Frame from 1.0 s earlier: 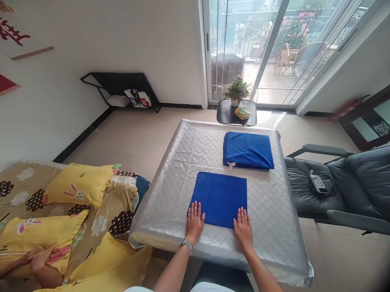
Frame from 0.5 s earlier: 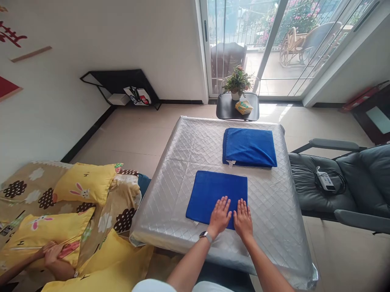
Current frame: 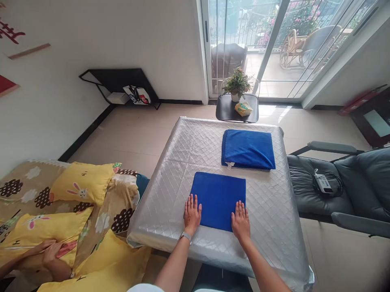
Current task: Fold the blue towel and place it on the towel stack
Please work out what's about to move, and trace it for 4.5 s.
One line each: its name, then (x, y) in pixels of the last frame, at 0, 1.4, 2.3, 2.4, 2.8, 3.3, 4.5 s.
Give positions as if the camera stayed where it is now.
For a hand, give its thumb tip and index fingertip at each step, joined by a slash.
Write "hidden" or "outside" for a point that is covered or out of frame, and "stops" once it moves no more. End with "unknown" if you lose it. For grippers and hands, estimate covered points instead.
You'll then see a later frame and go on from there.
left hand: (201, 205)/(197, 195) (202, 197)/(197, 187) (235, 187)/(235, 177) (224, 185)/(225, 176) (207, 183)/(205, 174) (217, 181)/(213, 173) (207, 181)/(205, 172)
right hand: (233, 214)/(238, 203) (235, 198)/(240, 188) (237, 190)/(241, 180) (237, 189)/(241, 180) (236, 188)/(240, 180) (236, 188)/(240, 180) (234, 193)/(238, 185)

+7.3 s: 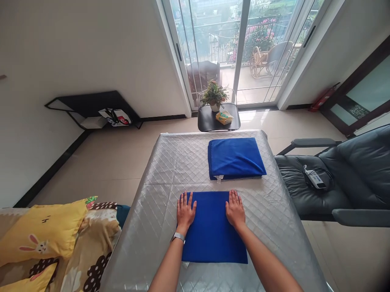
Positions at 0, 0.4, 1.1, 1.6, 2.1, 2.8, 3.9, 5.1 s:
left hand: (195, 203)/(192, 193) (200, 202)/(194, 192) (204, 204)/(202, 194) (196, 203)/(191, 193) (225, 205)/(222, 193) (200, 200)/(194, 189) (221, 227)/(218, 212) (232, 247)/(229, 229)
right hand: (228, 202)/(230, 192) (228, 207)/(231, 196) (229, 208)/(231, 196) (229, 203)/(231, 192) (230, 204)/(232, 192) (228, 206)/(231, 194) (231, 231)/(234, 217) (234, 252)/(234, 238)

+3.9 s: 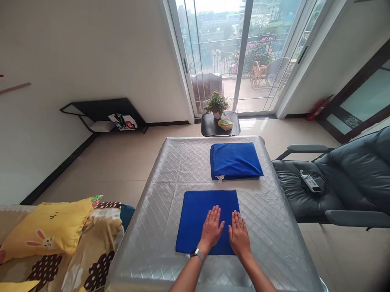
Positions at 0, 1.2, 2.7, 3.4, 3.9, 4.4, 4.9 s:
left hand: (222, 221)/(220, 207) (231, 239)/(229, 223) (193, 240)/(188, 227) (221, 231)/(218, 217) (199, 223)/(193, 212) (195, 223)/(187, 213) (231, 215)/(228, 202)
right hand: (231, 225)/(233, 212) (234, 245)/(234, 231) (231, 244)/(234, 229) (231, 226)/(234, 214) (230, 226)/(234, 214) (229, 213)/(232, 202) (231, 215)/(232, 203)

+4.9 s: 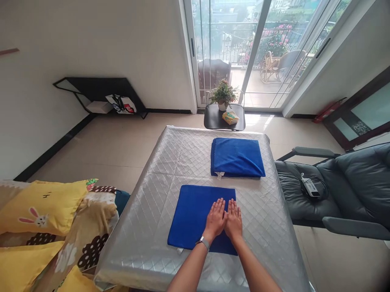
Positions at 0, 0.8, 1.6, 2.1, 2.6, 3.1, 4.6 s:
left hand: (227, 214)/(226, 200) (189, 208)/(183, 198) (204, 197)/(204, 186) (195, 195)/(192, 184) (226, 215)/(225, 202) (190, 230)/(184, 217) (178, 231)/(173, 218)
right hand: (227, 213)/(230, 202) (226, 198)/(230, 189) (227, 199)/(230, 189) (227, 200)/(231, 190) (228, 226)/(232, 213) (228, 226)/(234, 213) (225, 239)/(229, 225)

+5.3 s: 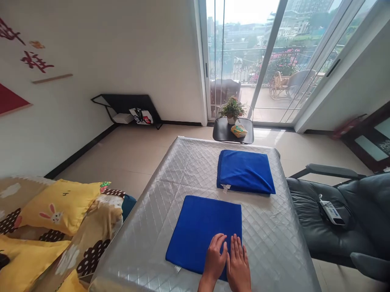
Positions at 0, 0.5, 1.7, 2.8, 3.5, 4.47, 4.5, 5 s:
left hand: (224, 244)/(228, 236) (195, 233)/(191, 219) (215, 253)/(218, 237) (195, 241)/(189, 225) (215, 235)/(215, 220) (202, 228)/(202, 213) (209, 229)/(210, 214) (222, 224)/(219, 209)
right hand: (227, 254)/(231, 239) (228, 254)/(232, 238) (228, 238)/(233, 224) (229, 238)/(233, 224) (229, 239)/(233, 224) (229, 227)/(233, 214) (230, 225)/(234, 212) (230, 222)/(234, 209)

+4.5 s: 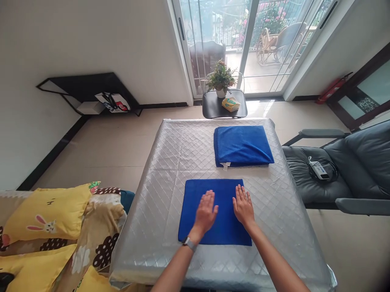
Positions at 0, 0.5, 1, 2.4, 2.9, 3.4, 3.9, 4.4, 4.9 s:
left hand: (216, 206)/(215, 193) (227, 200)/(223, 186) (195, 196)/(189, 185) (199, 189)/(196, 178) (239, 193)/(238, 181) (193, 190)/(188, 179) (238, 189)/(240, 183) (223, 191)/(220, 179) (208, 190)/(203, 178)
right hand: (235, 199)/(237, 187) (235, 196)/(237, 184) (235, 192)/(237, 181) (234, 191)/(237, 180) (236, 192)/(236, 181) (234, 191)/(237, 180) (236, 190)/(237, 178) (234, 189)/(237, 178) (234, 194)/(237, 183)

